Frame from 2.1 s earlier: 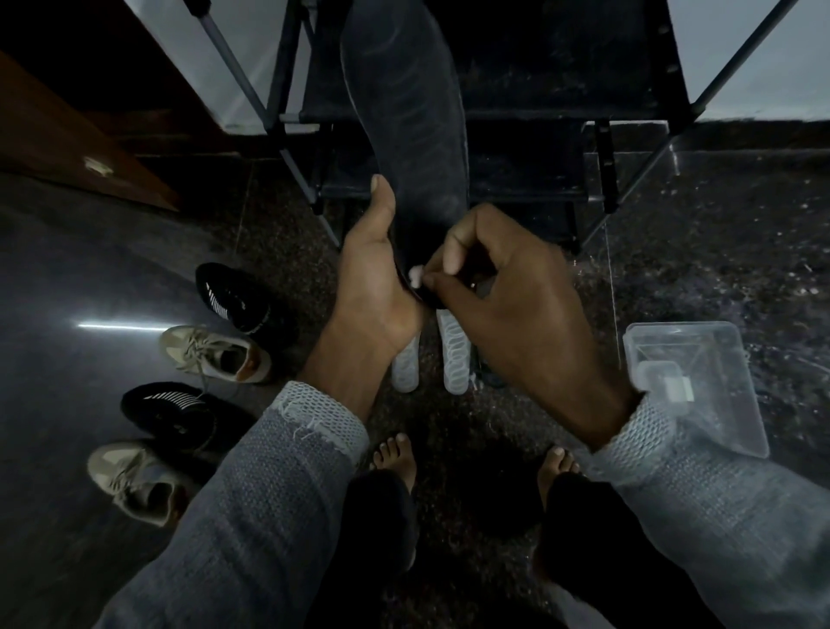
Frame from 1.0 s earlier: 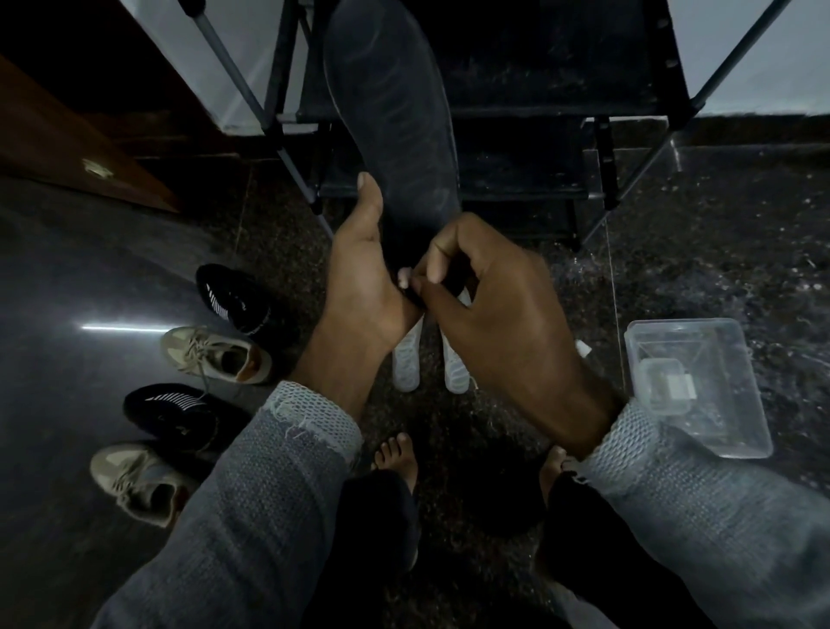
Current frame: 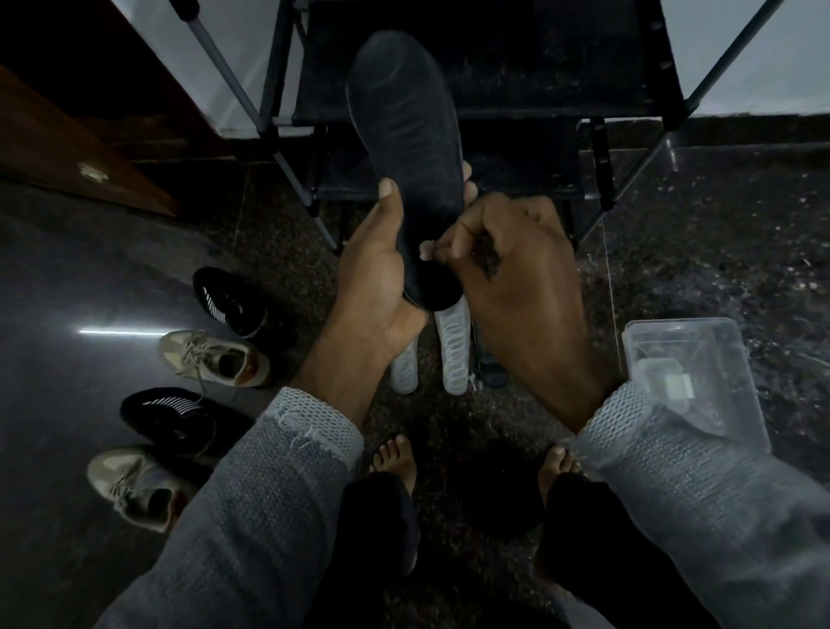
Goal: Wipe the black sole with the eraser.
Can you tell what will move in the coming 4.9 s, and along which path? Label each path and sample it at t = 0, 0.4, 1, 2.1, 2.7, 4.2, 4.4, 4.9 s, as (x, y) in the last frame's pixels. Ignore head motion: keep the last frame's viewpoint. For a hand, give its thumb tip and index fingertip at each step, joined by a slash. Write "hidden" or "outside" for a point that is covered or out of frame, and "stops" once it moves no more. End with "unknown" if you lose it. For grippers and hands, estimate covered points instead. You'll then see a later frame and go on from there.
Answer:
black insole: (415, 169) (420, 156) (428, 160) (443, 146) (403, 197) (444, 240) (427, 263) (474, 305)
small white eraser: (428, 250) (431, 238) (447, 232) (473, 212) (439, 248) (470, 211) (450, 229) (450, 186)
left hand: (388, 188)/(447, 184) (401, 193)/(460, 195) (411, 198)/(453, 186) (429, 208)/(460, 198) (394, 196)/(441, 185) (400, 183)/(448, 183) (388, 186)/(417, 185) (446, 220)/(476, 208)
right hand: (452, 246)/(456, 252) (458, 231)/(463, 239) (474, 229)/(476, 237) (482, 203)/(508, 214) (460, 244)/(470, 252) (479, 208)/(504, 217) (458, 227)/(481, 234) (473, 191)/(474, 200)

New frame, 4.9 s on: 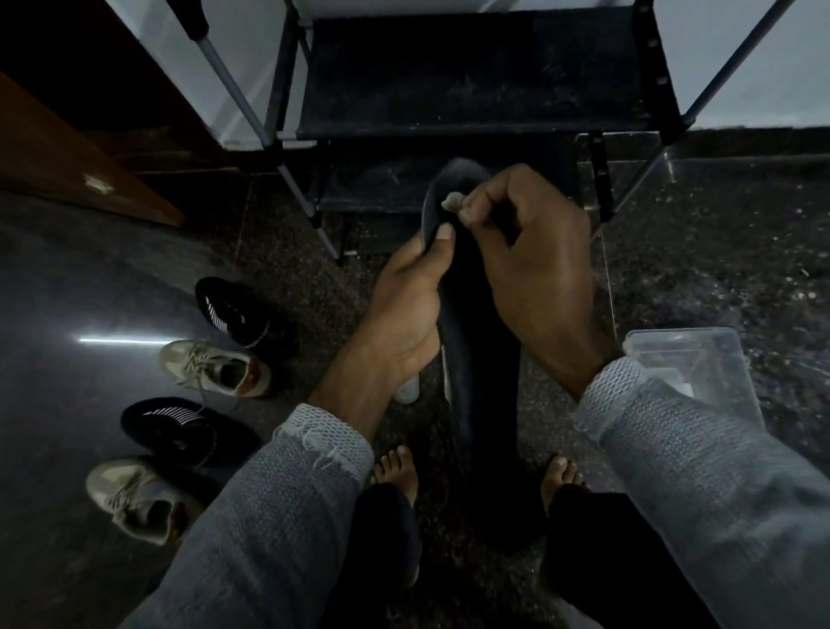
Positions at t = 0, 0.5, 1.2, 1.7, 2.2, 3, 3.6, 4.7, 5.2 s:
black insole: (477, 318) (462, 315) (468, 321) (464, 320) (462, 322) (443, 294) (524, 251) (575, 261) (563, 304)
small white eraser: (454, 202) (440, 224) (460, 213) (440, 225) (440, 224) (465, 268) (552, 254) (604, 280) (580, 320)
left hand: (449, 234)/(479, 223) (430, 221)/(472, 225) (425, 219)/(477, 227) (427, 223)/(478, 232) (429, 225)/(476, 234) (387, 204)/(445, 211) (497, 263)/(504, 279) (546, 286)/(550, 288) (546, 319)/(544, 323)
right hand: (477, 207)/(478, 216) (455, 221)/(458, 224) (480, 203)/(484, 210) (461, 218)/(465, 225) (460, 221)/(463, 224) (474, 275)/(469, 268) (555, 257)/(558, 250) (607, 283)/(610, 281) (585, 322)/(586, 324)

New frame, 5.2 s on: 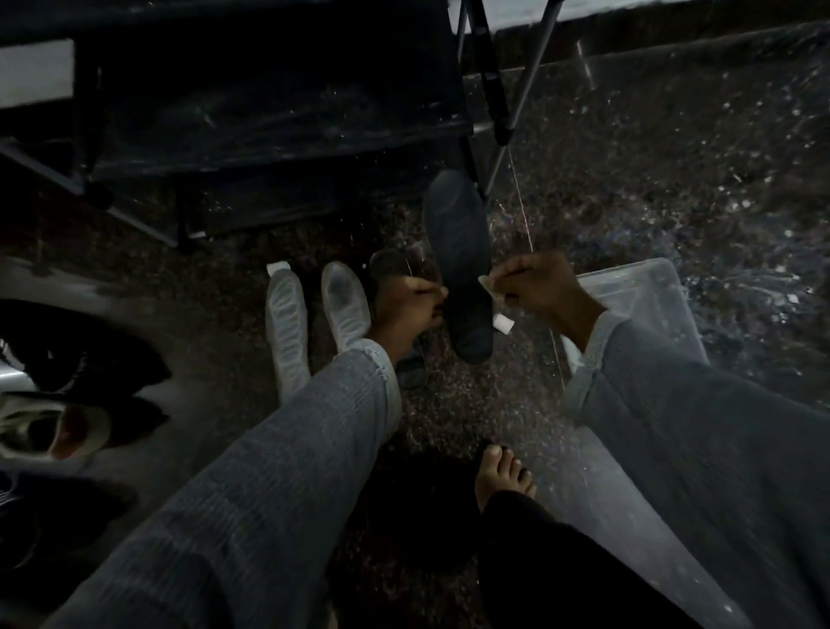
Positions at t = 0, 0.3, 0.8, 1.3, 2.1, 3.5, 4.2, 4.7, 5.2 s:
black insole: (462, 266) (456, 299) (455, 301) (448, 304) (442, 320) stops
black insole: (401, 318) (401, 318) (401, 318) (401, 318) (396, 314) hidden outside outside outside
small white eraser: (486, 283) (476, 316) (472, 315) (469, 320) (417, 345) outside outside outside outside
left hand: (444, 289)/(444, 293) (442, 320)/(442, 326) (442, 321)/(443, 326) (438, 326)/(438, 332) (389, 335)/(379, 344) outside outside outside outside
right hand: (493, 285)/(495, 287) (472, 315)/(480, 316) (467, 313)/(475, 315) (467, 317)/(473, 319) (413, 342)/(421, 340) outside outside outside outside

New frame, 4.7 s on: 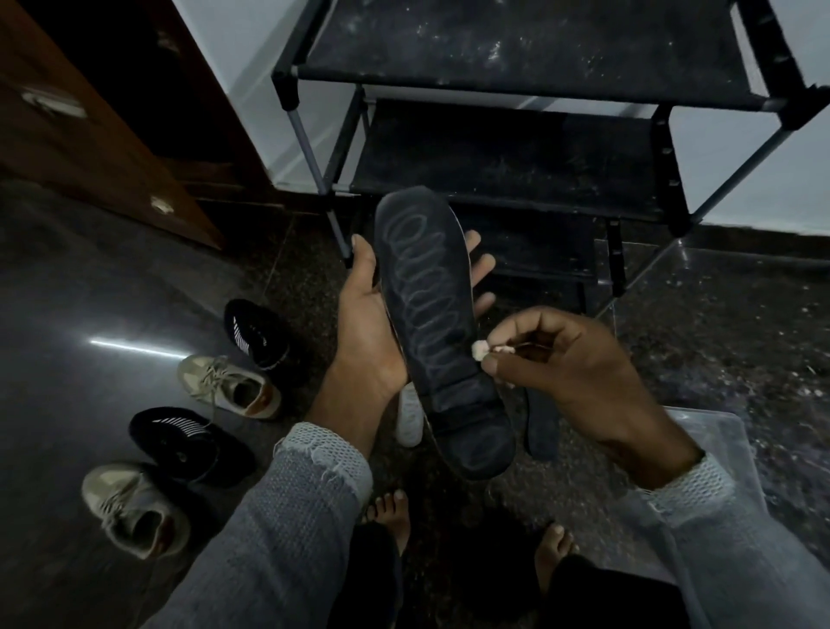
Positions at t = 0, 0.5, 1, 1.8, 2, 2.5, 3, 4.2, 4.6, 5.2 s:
black insole: (438, 331) (454, 347) (477, 361) (473, 365) (480, 369) (482, 366) (475, 362) (466, 363) (455, 362) (458, 357)
small white eraser: (482, 350) (520, 285) (470, 290) (452, 273) (491, 250) (508, 239) (486, 256) (452, 257) (445, 266) (444, 277)
left hand: (368, 238)/(454, 242) (412, 250)/(483, 263) (441, 268)/(509, 282) (447, 268)/(506, 283) (453, 270)/(515, 285) (464, 274)/(518, 285) (452, 271)/(509, 285) (443, 266)/(487, 276) (435, 264)/(481, 276) (421, 259)/(481, 277)
right hand: (487, 363)/(491, 344) (514, 310)/(519, 274) (485, 289)/(485, 275) (471, 277)/(463, 273) (509, 253)/(500, 254) (526, 239)/(517, 234) (501, 252)/(494, 251) (472, 258)/(463, 247) (460, 273)/(449, 258) (459, 279)/(452, 280)

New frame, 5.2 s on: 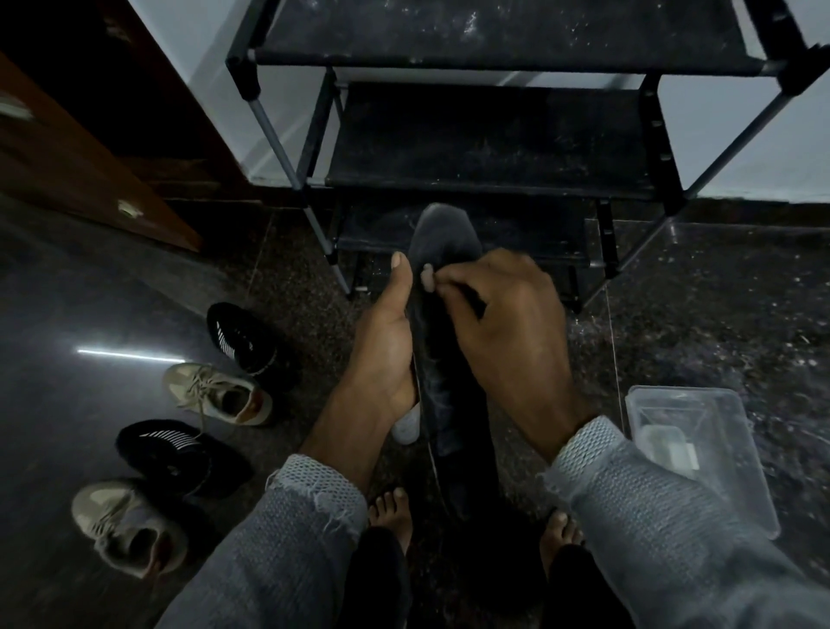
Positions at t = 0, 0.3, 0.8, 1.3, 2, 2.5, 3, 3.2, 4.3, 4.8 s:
black insole: (449, 361) (434, 358) (426, 357) (425, 357) (468, 366) (469, 373) (461, 374) (443, 370) (457, 374) (437, 358)
small white eraser: (428, 278) (408, 294) (397, 304) (397, 304) (470, 247) (479, 244) (461, 253) (429, 274) (444, 259) (410, 301)
left hand: (402, 258)/(469, 274) (391, 254)/(458, 269) (385, 252)/(448, 269) (384, 253)/(443, 268) (430, 266)/(486, 283) (440, 267)/(486, 283) (439, 270)/(482, 282) (418, 262)/(461, 276) (429, 264)/(473, 276) (395, 252)/(452, 272)
right hand: (445, 279)/(437, 280) (425, 298)/(413, 293) (414, 306)/(403, 303) (414, 307)/(403, 310) (482, 251)/(476, 251) (494, 243)/(481, 234) (479, 252)/(466, 240) (440, 277)/(428, 266) (468, 257)/(455, 246) (430, 302)/(418, 299)

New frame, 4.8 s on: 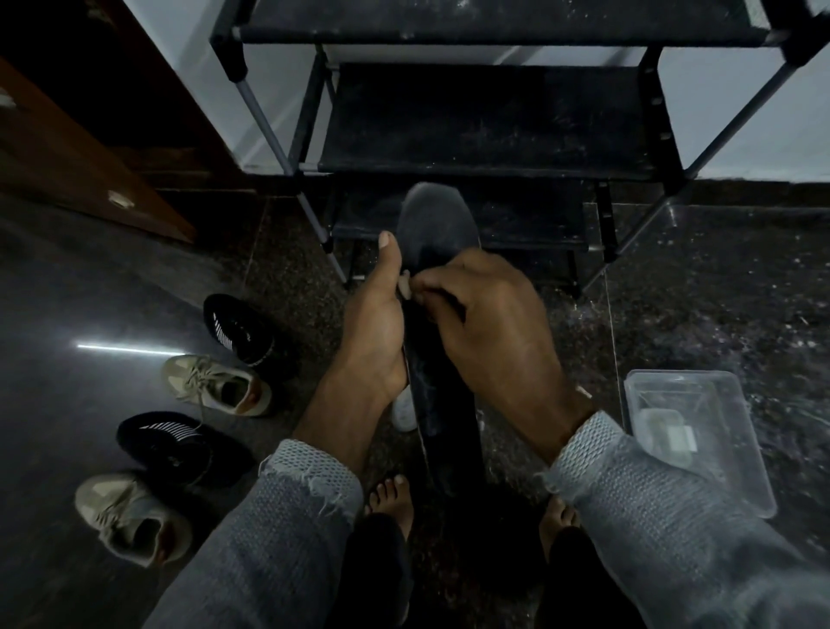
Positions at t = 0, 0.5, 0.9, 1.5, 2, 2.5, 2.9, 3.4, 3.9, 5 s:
black insole: (433, 344) (422, 328) (417, 332) (435, 322) (436, 322) (435, 331) (447, 327) (436, 331) (428, 335) (454, 332)
small white eraser: (405, 285) (395, 296) (391, 300) (417, 277) (416, 268) (411, 278) (435, 253) (414, 281) (397, 289) (449, 250)
left hand: (389, 236)/(448, 256) (370, 229)/(431, 248) (370, 231)/(429, 250) (377, 233)/(437, 243) (381, 237)/(443, 248) (384, 240)/(445, 250) (392, 239)/(450, 252) (383, 235)/(442, 250) (377, 236)/(429, 250) (394, 242)/(456, 253)
right hand: (425, 286)/(413, 283) (413, 298)/(402, 300) (404, 305)/(395, 311) (433, 281)/(426, 282) (432, 272)/(420, 273) (429, 280)/(419, 280) (447, 261)/(442, 259) (429, 286)/(422, 282) (414, 296)/(402, 294) (460, 256)/(450, 250)

